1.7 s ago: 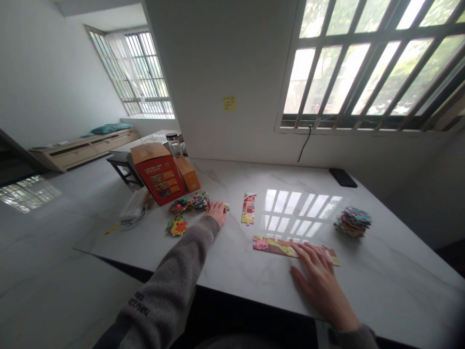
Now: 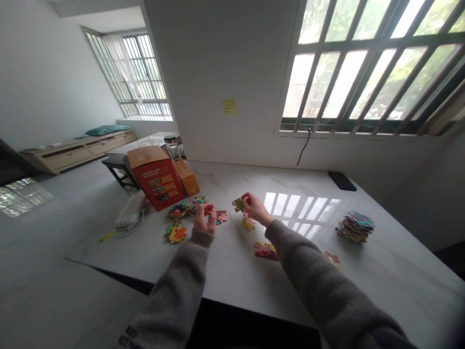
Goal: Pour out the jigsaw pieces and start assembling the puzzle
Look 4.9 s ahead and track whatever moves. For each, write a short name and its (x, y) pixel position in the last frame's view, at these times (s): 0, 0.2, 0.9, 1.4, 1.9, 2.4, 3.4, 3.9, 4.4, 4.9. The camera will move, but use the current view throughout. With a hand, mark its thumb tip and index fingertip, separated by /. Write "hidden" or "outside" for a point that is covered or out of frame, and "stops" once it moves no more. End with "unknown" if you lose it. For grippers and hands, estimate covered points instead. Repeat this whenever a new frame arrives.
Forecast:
long assembled puzzle strip: (270, 251) (270, 251) (270, 251) (270, 251) (270, 251) (270, 251) (301, 253) (299, 247) (297, 245) (296, 245)
green puzzle piece: (238, 205) (226, 202) stops
pink-red puzzle piece: hidden hidden (228, 219) (249, 230) (248, 233) stops
left hand: (217, 212)/(215, 208) (209, 213)/(209, 211) (221, 214)/(220, 213) (247, 231)/(239, 233) (240, 227)/(240, 227) (243, 240)/(246, 232) (243, 239)/(249, 233) stops
right hand: (242, 202)/(241, 201) (236, 200)/(233, 198) (235, 225)/(227, 218) (257, 237)/(252, 228) (254, 241)/(253, 235) (254, 241)/(253, 239) (272, 248)/(264, 241) (271, 244)/(259, 233) (263, 243)/(257, 231) (265, 244)/(256, 233)

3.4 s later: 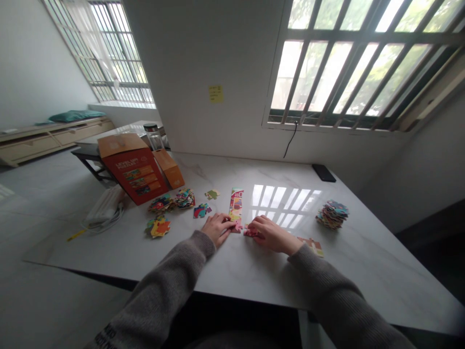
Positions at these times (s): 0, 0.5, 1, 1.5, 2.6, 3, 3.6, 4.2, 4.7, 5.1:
long assembled puzzle strip: (283, 240) (282, 235) (280, 234) (279, 233) (274, 230) (277, 230) (280, 229) (278, 229) stops
right hand: (257, 238)/(250, 231) (256, 234)/(245, 224) (249, 233)/(243, 222) (250, 234)/(242, 224) (292, 241)/(288, 230) (291, 238)/(287, 229) (251, 236)/(240, 230) (245, 234)/(239, 228) (248, 235)/(240, 228) (300, 239)/(294, 229)

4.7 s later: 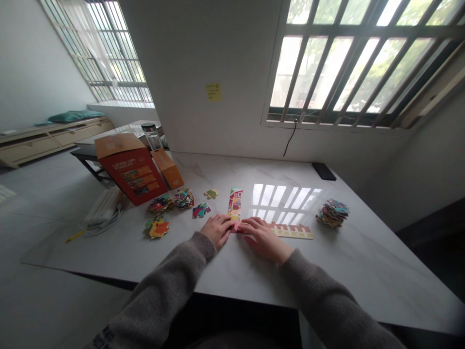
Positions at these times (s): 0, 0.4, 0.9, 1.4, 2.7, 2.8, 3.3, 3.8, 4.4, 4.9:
red and teal puzzle piece: (198, 211) (198, 211) (198, 211) (198, 211) (198, 211) (198, 211) (200, 216) (198, 217) (212, 194) hidden
left hand: (229, 231)/(236, 223) (234, 231)/(237, 222) (232, 232)/(237, 229) (229, 228)/(234, 221) (171, 229)/(165, 221) (182, 228)/(181, 221) (199, 221)/(199, 218) (199, 221)/(197, 219) (191, 213)/(194, 206) (183, 212)/(188, 210)
right hand: (247, 235)/(239, 228) (300, 239)/(294, 229) (299, 245)/(295, 235) (298, 247)/(297, 230) (286, 247)/(281, 239) (283, 248)/(278, 240) (272, 249)/(264, 242) (231, 226)/(224, 225) (215, 193)/(210, 193) (203, 209)/(204, 204)

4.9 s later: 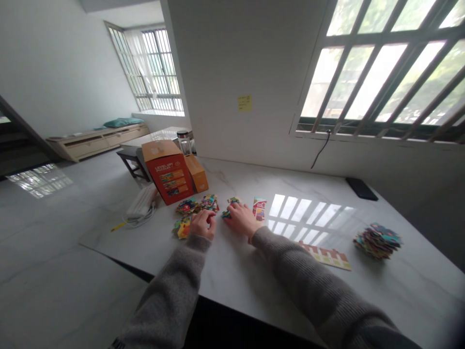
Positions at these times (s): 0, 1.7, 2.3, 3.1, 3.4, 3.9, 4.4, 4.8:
purple and green puzzle piece: (227, 213) (236, 203) stops
handful of colorful puzzle pieces: (209, 203) (209, 208) (212, 208) (255, 220) (256, 219) (255, 216) stops
left hand: (211, 217)/(215, 216) (206, 214)/(209, 211) (210, 214)/(207, 208) (250, 210)/(259, 212) (258, 217)/(259, 211) (254, 216)/(251, 210) (257, 219)/(250, 211) (253, 217)/(249, 211)

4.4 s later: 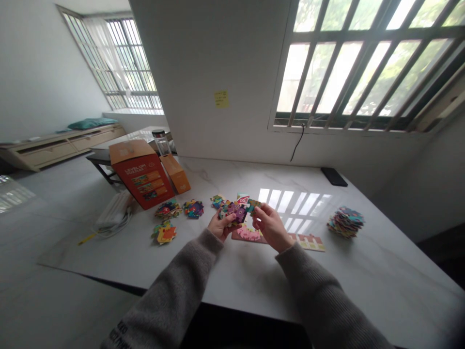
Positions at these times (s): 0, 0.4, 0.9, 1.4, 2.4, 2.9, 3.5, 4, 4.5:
handful of colorful puzzle pieces: (233, 212) (233, 213) (234, 213) (216, 207) (221, 210) (236, 214) (241, 216) (239, 215) (232, 214)
small bunch of olive and purple puzzle pieces: (254, 207) (250, 209) (250, 211) (252, 206) (229, 202) (219, 201) stops
yellow-green puzzle piece: hidden hidden hidden (225, 208) (230, 212) (273, 213) stops
left hand: (236, 215)/(231, 207) (233, 212)/(230, 207) (234, 214)/(231, 206) (219, 206)/(214, 201) (225, 208)/(219, 204) (240, 217)/(236, 208) (241, 216)/(239, 209) (245, 218)/(238, 210) (239, 212)/(232, 208)
right hand: (254, 208)/(255, 210) (250, 211)/(253, 214) (250, 212)/(251, 211) (252, 206)/(251, 206) (234, 206)/(231, 199) (277, 210)/(276, 204) (254, 215)/(261, 220) (251, 220)/(256, 219) (258, 213)/(262, 216)

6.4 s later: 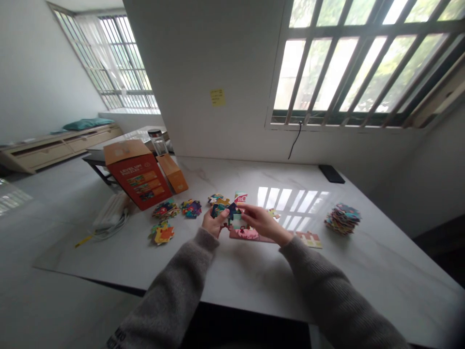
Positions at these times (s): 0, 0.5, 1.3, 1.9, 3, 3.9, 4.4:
handful of colorful puzzle pieces: (225, 213) (232, 216) (233, 215) (229, 214) (235, 213) (212, 204) (198, 204)
pale green puzzle piece: (238, 221) (272, 216) stops
small bunch of dark blue puzzle pieces: hidden hidden (241, 213) (251, 205) (242, 213) (251, 205) (217, 196)
bright yellow puzzle piece: hidden hidden hidden hidden (229, 205) (214, 201) (199, 200)
left hand: (230, 209)/(224, 207) (237, 214)/(232, 209) (235, 216)/(231, 208) (234, 212)/(229, 206) (230, 211)/(230, 209) (212, 203)/(211, 203) (198, 201)/(196, 205)
right hand: (244, 214)/(238, 208) (269, 205)/(268, 204) (244, 215)/(249, 214) (252, 208)/(250, 211) (246, 214)/(247, 214) (253, 205)/(254, 199) (218, 194)/(218, 189)

